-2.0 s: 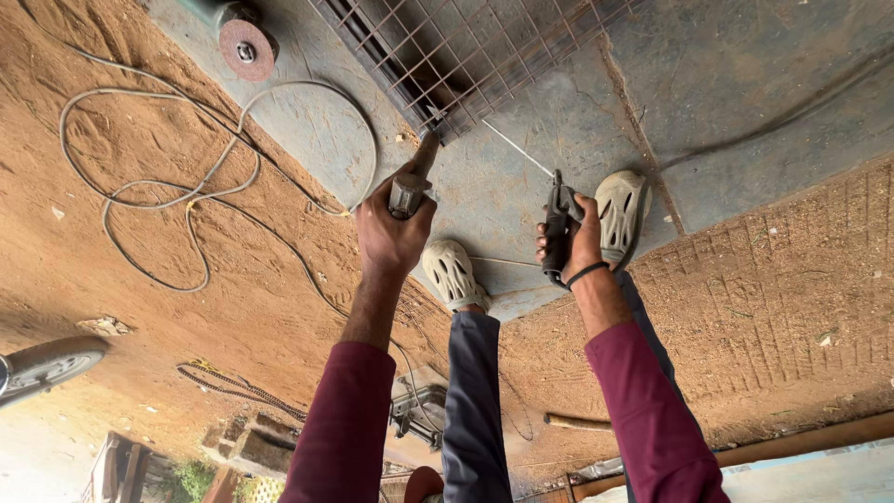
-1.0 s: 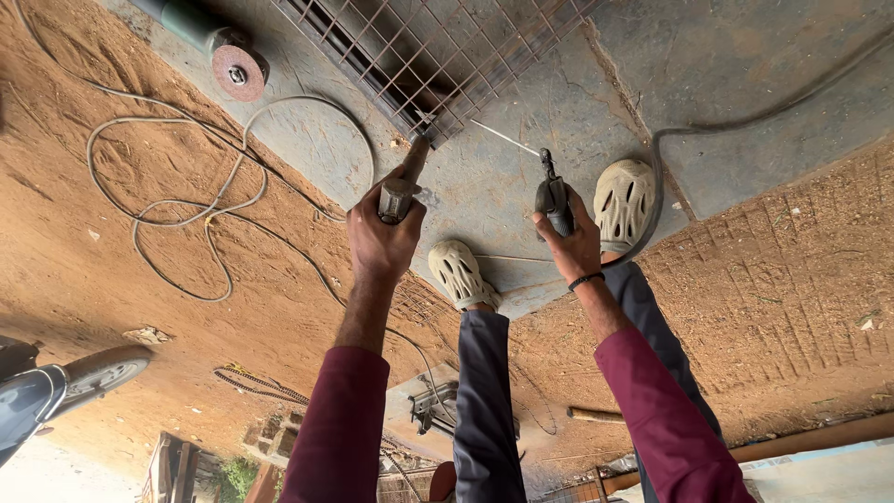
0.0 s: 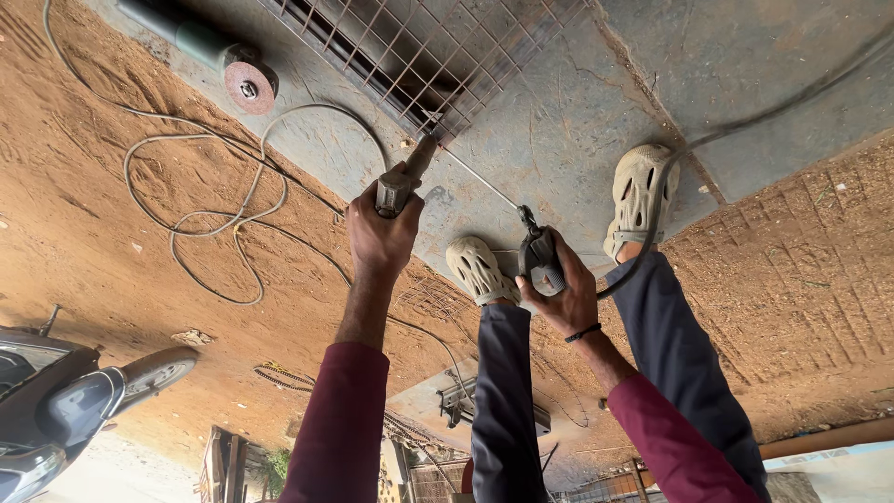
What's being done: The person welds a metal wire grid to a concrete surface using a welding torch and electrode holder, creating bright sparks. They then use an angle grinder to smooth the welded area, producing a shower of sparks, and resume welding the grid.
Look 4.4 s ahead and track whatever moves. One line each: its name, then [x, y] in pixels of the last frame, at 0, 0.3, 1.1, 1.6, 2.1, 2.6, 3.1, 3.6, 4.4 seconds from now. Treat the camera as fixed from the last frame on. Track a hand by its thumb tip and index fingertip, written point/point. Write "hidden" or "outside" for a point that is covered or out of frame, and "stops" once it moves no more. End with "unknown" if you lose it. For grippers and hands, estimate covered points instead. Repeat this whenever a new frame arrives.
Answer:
black electrode holder with rod and cable: [539, 257] [538, 253] [537, 246] [539, 246] [541, 241] [557, 229] stops
right hand: [520, 279]/[553, 229] [519, 274]/[551, 223] [517, 267]/[548, 219] [520, 265]/[549, 217] [521, 261]/[550, 216] [547, 241]/[558, 212] [536, 253]/[560, 212] stops

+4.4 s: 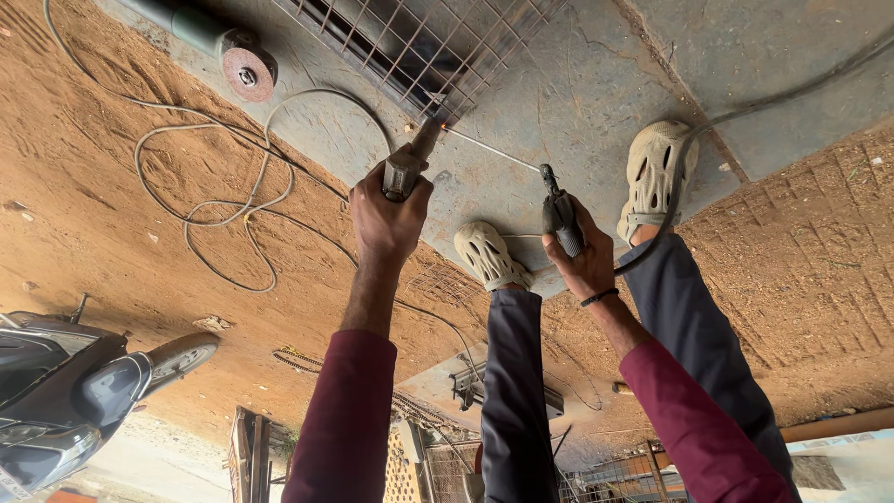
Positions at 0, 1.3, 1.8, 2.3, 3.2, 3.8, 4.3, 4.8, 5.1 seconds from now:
hammer with wooden handle: [409, 161] [408, 160] [412, 157] [411, 159] [408, 157] [406, 160] [409, 154] [413, 158] [413, 121]
black electrode holder with rod and cable: [559, 215] [560, 214] [571, 219] [563, 219] [559, 214] [578, 227] [618, 242] [610, 231] [608, 229]
left hand: [421, 182]/[413, 156] [424, 177]/[416, 151] [425, 183]/[418, 164] [426, 178]/[419, 179] [429, 169]/[425, 163] [421, 177]/[414, 174] [420, 176]/[415, 169] [430, 172]/[418, 171] [431, 133]/[416, 104]
right hand: [544, 236]/[568, 194] [546, 237]/[569, 193] [552, 243]/[578, 198] [547, 242]/[568, 199] [544, 237]/[567, 193] [558, 254]/[593, 204] [569, 263]/[610, 246] [563, 251]/[601, 229] [564, 251]/[603, 226]

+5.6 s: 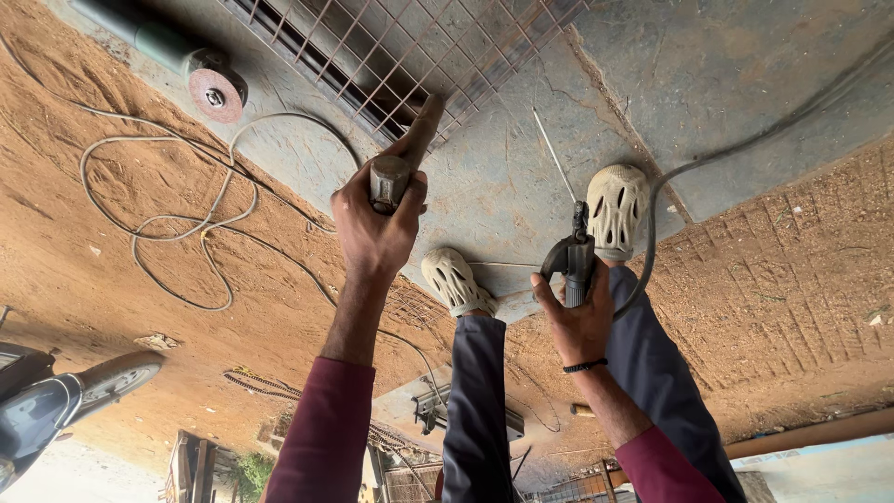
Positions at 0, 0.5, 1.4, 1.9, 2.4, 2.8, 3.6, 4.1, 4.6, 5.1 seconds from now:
hammer with wooden handle: [402, 155] [413, 156] [424, 156] [413, 163] [408, 157] [403, 155] stops
black electrode holder with rod and cable: [577, 260] [571, 255] [561, 234] [573, 225] [571, 220] [580, 208] [574, 220] stops
left hand: [420, 173]/[411, 147] [429, 171]/[418, 156] [438, 179]/[428, 141] [422, 196]/[414, 153] [414, 190]/[408, 155] [410, 187]/[406, 150] [413, 177]/[407, 145] [412, 175]/[406, 143] [411, 175]/[406, 152] [406, 182]/[402, 151]
right hand: [534, 279]/[571, 255] [529, 275]/[565, 249] [539, 266]/[572, 207] [552, 256]/[585, 197] [551, 250]/[584, 191] [570, 230]/[576, 202] [559, 246]/[579, 198] stops

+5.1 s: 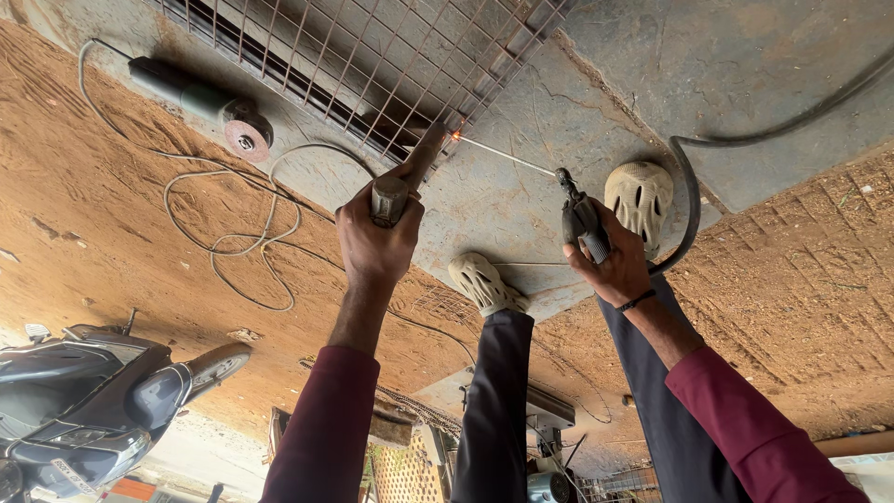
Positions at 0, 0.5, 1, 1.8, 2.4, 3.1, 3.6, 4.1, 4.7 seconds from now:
left hand: [411, 203]/[408, 174] [411, 201]/[408, 170] [417, 194]/[413, 173] [416, 188]/[412, 170] [421, 189]/[408, 185] [418, 186]/[413, 163] [422, 183]/[410, 177] [417, 180]/[418, 158] [417, 181]/[412, 173]

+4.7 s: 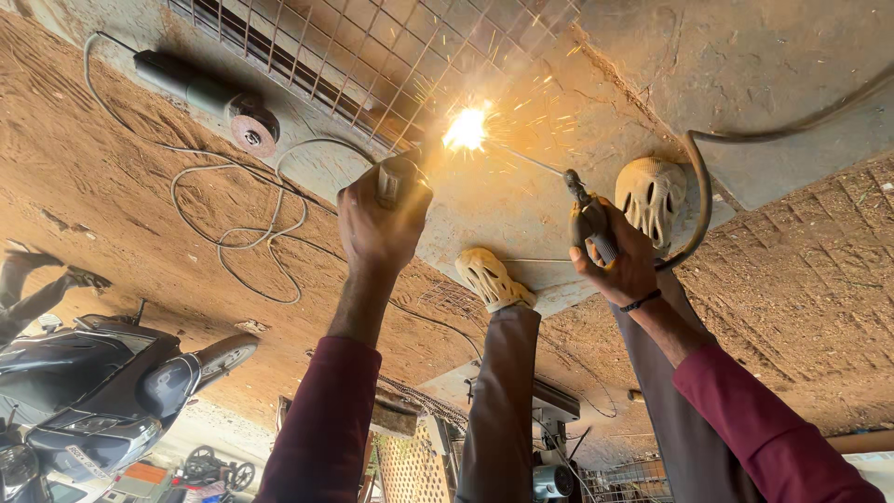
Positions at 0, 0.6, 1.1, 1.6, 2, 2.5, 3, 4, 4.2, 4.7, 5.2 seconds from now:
hammer with wooden handle: [408, 165] [410, 166] [412, 164] [413, 165] [412, 164] [417, 173] [503, 126] [465, 226] [457, 232] [455, 212] [461, 214]
black electrode holder with rod and cable: [588, 222] [589, 223] [585, 221] [597, 222] [597, 221] [604, 215] [635, 210] [596, 259] [597, 244] [596, 239] [595, 234]
left hand: [421, 184]/[416, 176] [422, 185]/[417, 162] [424, 185]/[415, 173] [423, 184]/[412, 187] [423, 185]/[415, 172] [430, 186]/[418, 177] [521, 141]/[499, 140] [479, 248]/[473, 226] [475, 256]/[466, 231] [471, 246]/[465, 217] [473, 253]/[471, 225]
right hand: [572, 249]/[594, 200] [571, 250]/[594, 200] [568, 250]/[587, 203] [580, 251]/[604, 199] [579, 250]/[606, 199] [583, 244]/[617, 190] [599, 237]/[648, 184] [575, 273]/[603, 227] [575, 265]/[606, 222] stops

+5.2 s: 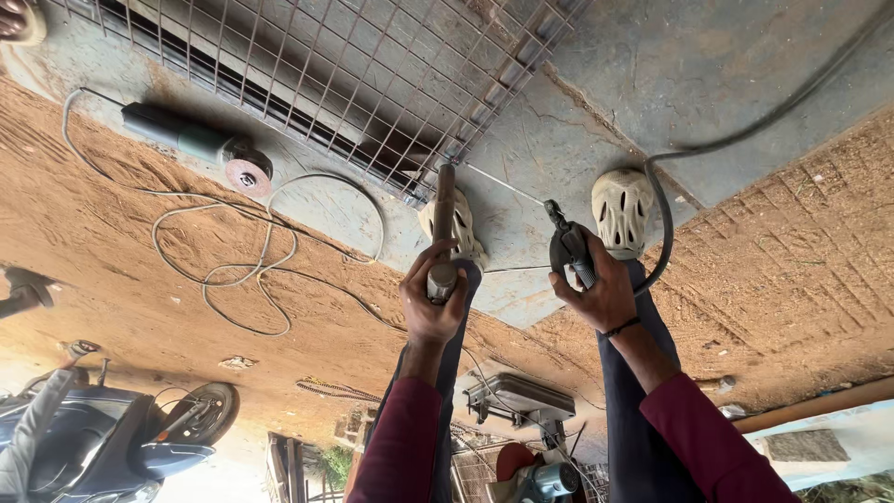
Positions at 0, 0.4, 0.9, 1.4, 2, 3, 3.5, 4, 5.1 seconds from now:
left hand: [457, 276]/[453, 249] [456, 278]/[454, 252] [456, 279]/[454, 256] [460, 279]/[458, 260] [461, 282]/[459, 256] [463, 288]/[462, 277] stops
right hand: [550, 278]/[573, 235] [549, 277]/[572, 230] [551, 273]/[572, 225] [549, 275]/[570, 229] [545, 273]/[565, 226] [542, 271]/[565, 225] [584, 234]/[556, 238] [548, 279]/[574, 226] [561, 266]/[590, 219]

